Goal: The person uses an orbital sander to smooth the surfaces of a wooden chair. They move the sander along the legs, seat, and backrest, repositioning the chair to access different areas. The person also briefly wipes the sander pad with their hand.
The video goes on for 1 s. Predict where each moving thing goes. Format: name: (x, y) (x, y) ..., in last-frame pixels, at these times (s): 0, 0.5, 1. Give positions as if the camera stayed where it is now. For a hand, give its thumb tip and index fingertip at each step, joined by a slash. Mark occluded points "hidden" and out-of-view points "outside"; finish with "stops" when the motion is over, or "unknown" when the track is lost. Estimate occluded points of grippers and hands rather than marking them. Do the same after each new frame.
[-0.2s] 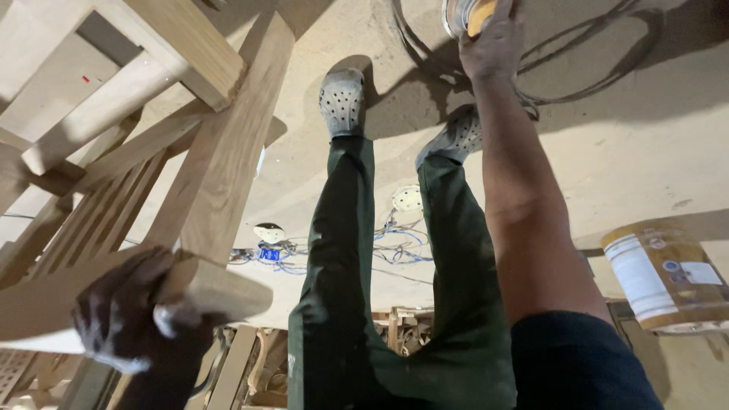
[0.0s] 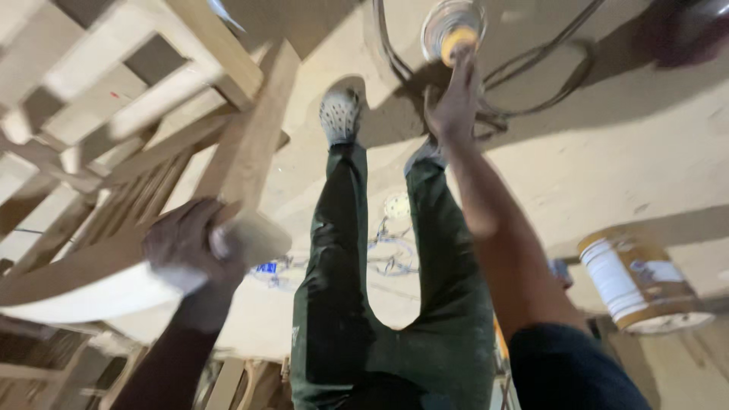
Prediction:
left hand: (231, 217)/(220, 199) (293, 257)/(259, 230) (392, 355)/(398, 355)
right hand: (423, 74)/(466, 22) (495, 308)/(525, 279) (568, 369)/(572, 329)

